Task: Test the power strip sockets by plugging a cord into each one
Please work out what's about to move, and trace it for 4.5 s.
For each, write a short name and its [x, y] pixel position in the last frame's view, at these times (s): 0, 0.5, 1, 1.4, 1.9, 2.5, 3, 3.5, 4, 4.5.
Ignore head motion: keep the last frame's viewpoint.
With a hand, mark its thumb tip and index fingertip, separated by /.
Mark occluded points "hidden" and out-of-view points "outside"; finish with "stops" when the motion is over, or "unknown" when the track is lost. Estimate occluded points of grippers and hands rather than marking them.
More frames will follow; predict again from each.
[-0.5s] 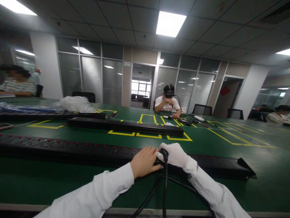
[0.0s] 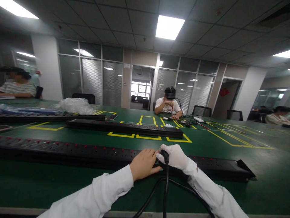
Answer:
black power cord with plug: [165, 156] [165, 153] [178, 143] [174, 150] [172, 153] [172, 154] [179, 158] [180, 167] [179, 164] [180, 161]
long black power strip: [118, 157] [118, 157] [118, 157] [118, 157] [118, 157] [112, 157] [116, 158] [109, 171] [110, 171] [128, 169]
left hand: [162, 169]/[161, 152] [162, 169]/[158, 157] [163, 169]/[160, 152] [163, 169]/[160, 152] [160, 168]/[159, 152] [155, 168]/[156, 152] [106, 159]/[106, 146] [97, 175]/[98, 156] [90, 174]/[95, 156] [157, 163]/[160, 146]
right hand: [159, 154]/[161, 151] [159, 152]/[161, 151] [171, 140]/[171, 143] [167, 150]/[170, 153] [166, 152]/[169, 152] [166, 151]/[167, 152] [172, 156]/[173, 153] [172, 161]/[173, 159] [171, 159]/[174, 161] [171, 158]/[174, 158]

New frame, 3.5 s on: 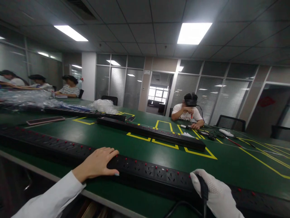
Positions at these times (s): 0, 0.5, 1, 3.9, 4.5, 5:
black power cord with plug: [203, 185] [201, 182] [202, 179] hidden hidden hidden
long black power strip: [127, 170] [127, 170] [145, 173] hidden [185, 171] [185, 173]
left hand: [117, 170]/[119, 153] [112, 168]/[116, 153] [175, 173]/[178, 156] unknown

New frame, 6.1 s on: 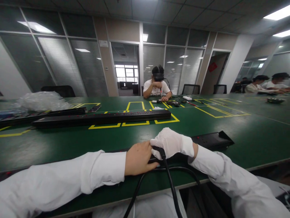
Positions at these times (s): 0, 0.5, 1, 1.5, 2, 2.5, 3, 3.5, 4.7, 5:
black power cord with plug: [161, 152] [162, 154] [161, 149] [162, 151] [163, 153] [163, 150] [164, 146] [177, 131] [171, 135] [170, 138]
right hand: [154, 152]/[158, 147] [155, 148]/[159, 146] [155, 148]/[157, 145] [156, 149]/[158, 146] [156, 149]/[159, 147] [156, 147]/[158, 145] [156, 144]/[157, 143] [169, 129]/[170, 132] [164, 134]/[168, 140] [163, 135]/[166, 140]

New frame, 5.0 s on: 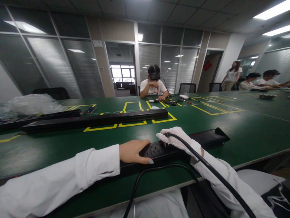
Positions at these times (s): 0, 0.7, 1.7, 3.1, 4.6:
black power cord with plug: [167, 136] [168, 141] [168, 144] [170, 147] [171, 149]
left hand: [151, 162]/[152, 146] [151, 162]/[152, 146] [151, 162]/[151, 146] [151, 163]/[152, 147] [168, 159]/[171, 143]
right hand: [159, 134]/[163, 139] [161, 140]/[164, 138] [162, 141]/[163, 139] [165, 145]/[165, 138] [169, 150]/[165, 140]

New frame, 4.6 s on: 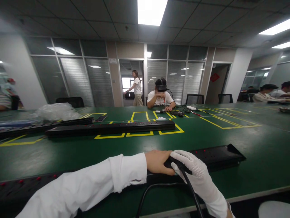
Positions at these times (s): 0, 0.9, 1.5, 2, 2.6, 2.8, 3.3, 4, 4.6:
black power cord with plug: [179, 164] [177, 164] [177, 162] [177, 162] [175, 157] [176, 160] stops

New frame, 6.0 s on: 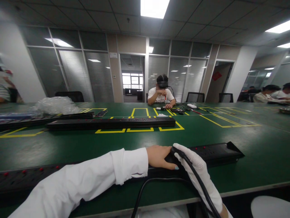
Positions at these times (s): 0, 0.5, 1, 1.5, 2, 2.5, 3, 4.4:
black power cord with plug: [178, 152] [176, 156] [190, 142] [189, 148] [190, 149] [187, 150] [178, 150] [186, 154]
right hand: [180, 157]/[177, 146] [178, 159]/[174, 147] [196, 145]/[191, 136] [194, 151]/[187, 143] [193, 151]/[189, 142] [189, 152]/[183, 143] [179, 150]/[175, 144] [188, 159]/[187, 147]

